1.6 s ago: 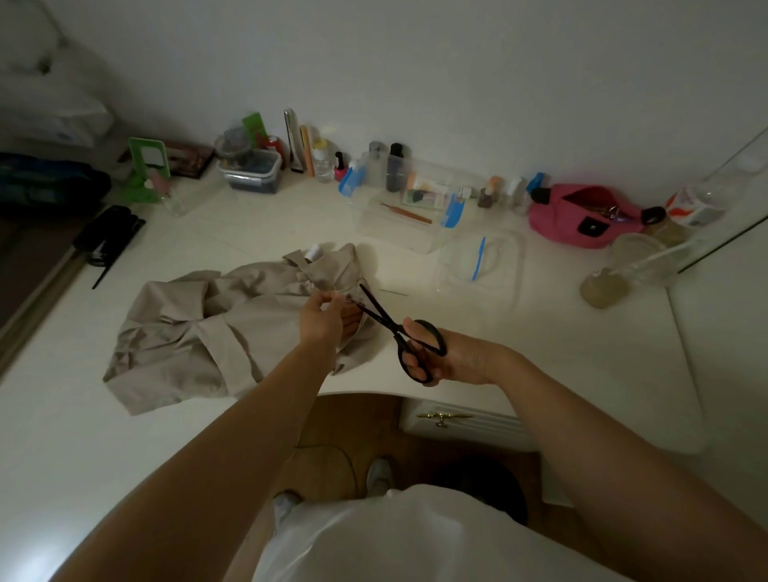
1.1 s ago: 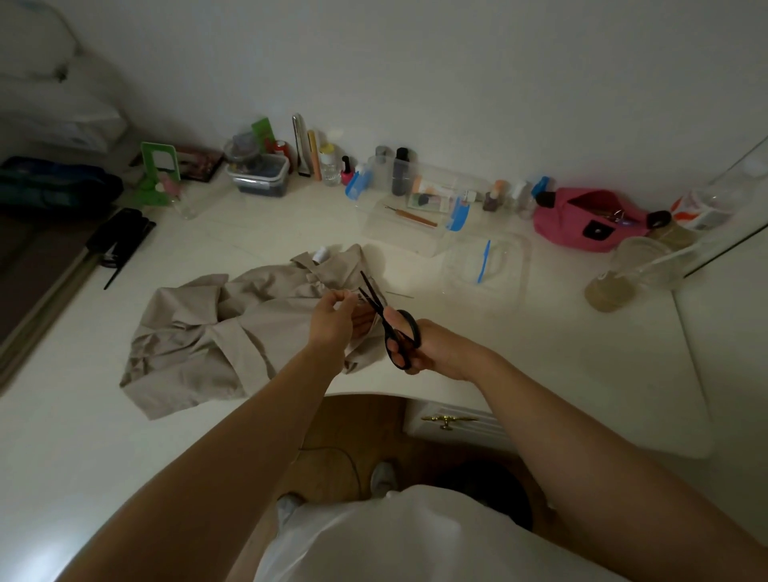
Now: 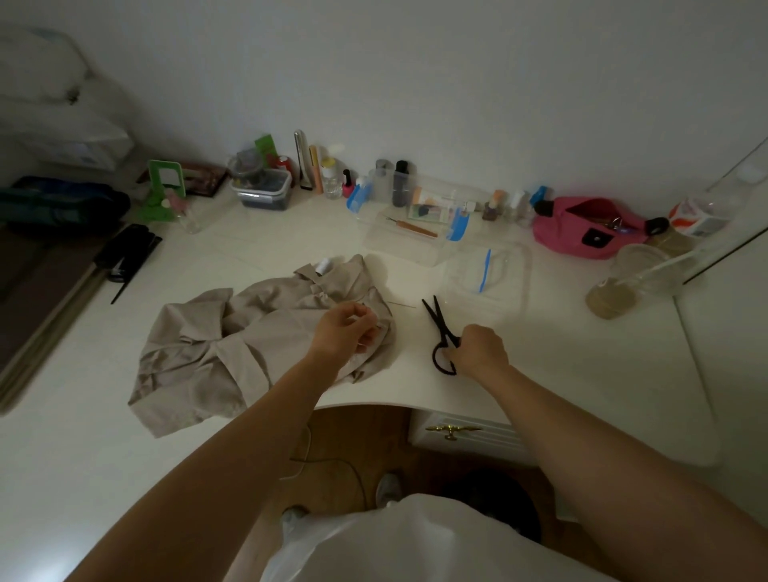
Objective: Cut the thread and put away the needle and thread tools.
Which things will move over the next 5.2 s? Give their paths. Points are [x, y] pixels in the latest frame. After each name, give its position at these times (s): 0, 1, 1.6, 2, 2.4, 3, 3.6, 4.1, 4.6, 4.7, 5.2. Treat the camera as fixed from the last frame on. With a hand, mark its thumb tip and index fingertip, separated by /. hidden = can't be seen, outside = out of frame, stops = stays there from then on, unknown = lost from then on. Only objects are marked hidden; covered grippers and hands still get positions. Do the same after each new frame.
white thread spool: [324, 265] [324, 265] [324, 265] [324, 265] hidden hidden [329, 229] [317, 241] [311, 232] [309, 225] [313, 214]
sewing needle: [403, 305] [421, 281] [347, 296] [288, 309] [322, 233] hidden hidden hidden hidden hidden [306, 233]
left hand: [373, 316]/[374, 323] [255, 286]/[264, 299] [298, 260]/[331, 288] [330, 283]/[335, 286] [331, 247]/[333, 245] [323, 256]/[318, 248] [331, 230]/[331, 232] [313, 243]/[319, 243] [310, 237]/[317, 232] [310, 231]/[315, 223] [304, 216]/[311, 217]
right hand: [443, 347]/[459, 357] [413, 241]/[407, 245] [325, 275]/[321, 278] [319, 293]/[317, 303] [340, 250]/[339, 250] [371, 239]/[372, 244] [358, 240]/[357, 249] [332, 254]/[333, 264] [315, 252]/[319, 268] [314, 249]/[313, 264] [313, 248]/[311, 258]

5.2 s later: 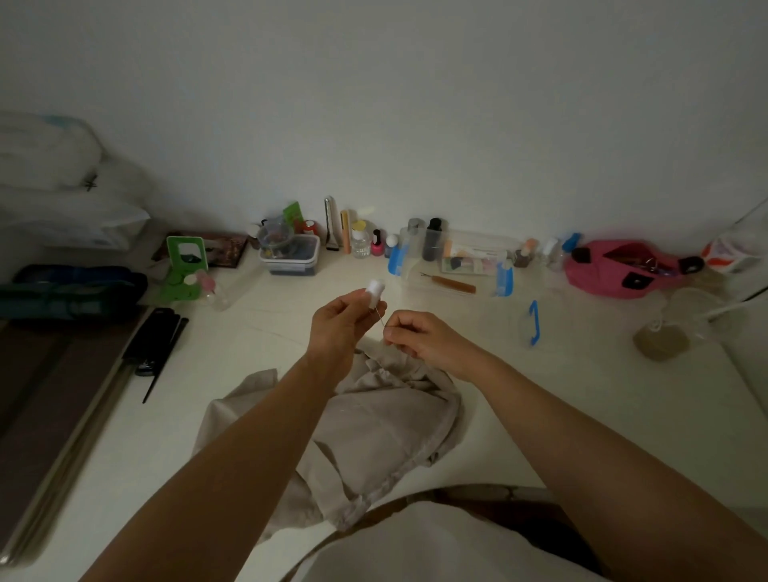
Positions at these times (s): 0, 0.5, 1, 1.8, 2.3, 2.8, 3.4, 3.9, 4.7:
white thread spool: [374, 293] [365, 292] [371, 297] [401, 339] [411, 316] [445, 328] [456, 304] [462, 282] [487, 224]
sewing needle: [383, 320] [382, 316] [382, 312] hidden hidden [431, 313] [442, 290] [462, 253] [492, 199]
left hand: [368, 297]/[373, 295] [363, 300]/[368, 298] [372, 306]/[371, 303] [392, 331]/[399, 333] [401, 306]/[411, 312] [440, 310]/[441, 310] [453, 287]/[446, 286] [456, 267]/[456, 275] [463, 280]/[461, 283]
right hand: [384, 331]/[384, 343] [384, 327]/[383, 340] [380, 317]/[380, 329] [408, 319]/[414, 334] [424, 324]/[420, 337] [455, 305]/[453, 318] [465, 280]/[461, 292] [465, 277]/[462, 266] [499, 217]/[487, 216]

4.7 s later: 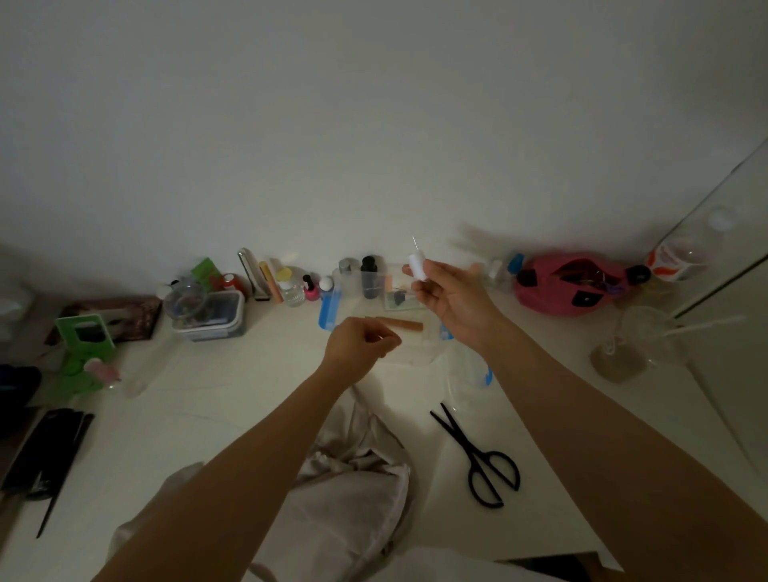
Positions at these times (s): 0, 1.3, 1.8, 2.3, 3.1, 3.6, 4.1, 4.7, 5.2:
black scissors: [473, 452] [473, 452] [473, 452] [471, 448] [487, 349] [396, 344] [399, 352] stops
white thread spool: [418, 266] hidden [397, 338] stops
clear plastic box with blue latches: [386, 312] [386, 312] [386, 312] [385, 325] [385, 333] stops
clear lid with blue handle: [480, 378] [480, 378] [480, 378] [480, 378] [480, 378] [480, 378] [482, 368] [505, 309] [390, 305]
left hand: [397, 337]/[397, 338] [382, 286]/[380, 289] [387, 312]/[386, 306] [373, 370]/[381, 345] [382, 377]/[385, 345] [363, 374]/[367, 347] [392, 369]/[394, 342] [395, 369]/[396, 343] [324, 347]/[313, 335]
right hand: [425, 265]/[413, 265] [408, 315]/[415, 306] [419, 314]/[409, 302] [452, 446]/[478, 423] [474, 395]/[489, 364] [394, 348]/[399, 342] [473, 360]/[475, 343] [509, 312]/[511, 290] [414, 297]/[390, 287]

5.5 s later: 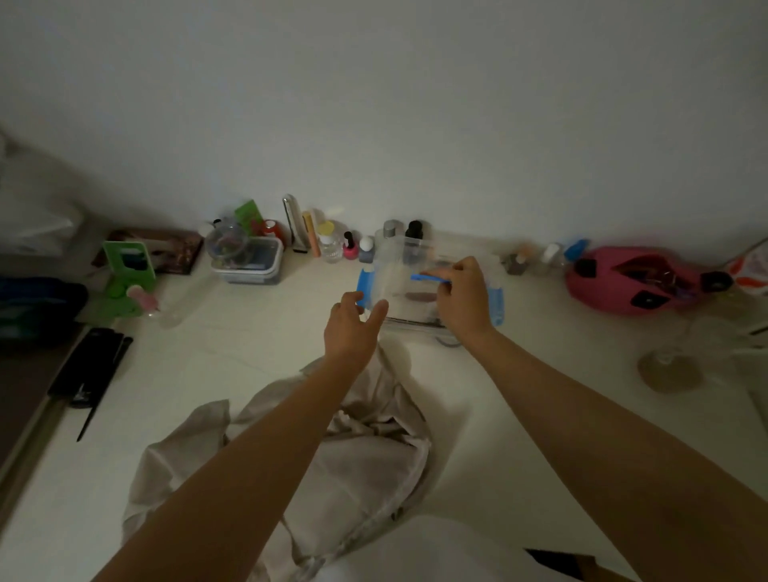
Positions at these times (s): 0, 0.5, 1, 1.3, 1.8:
clear plastic box with blue latches: [428, 300] [426, 305] [355, 302] [340, 295] [340, 286]
clear lid with blue handle: [428, 282] [432, 290] [355, 287] [338, 279] [337, 269]
left hand: [382, 297]/[360, 290] [384, 308]/[349, 289] [317, 304]/[301, 311] [301, 299]/[274, 293] [300, 288]/[280, 278]
right hand: [448, 280]/[428, 268] [473, 283]/[512, 255] [393, 286]/[426, 284] [373, 278]/[404, 272] [379, 273]/[410, 254]

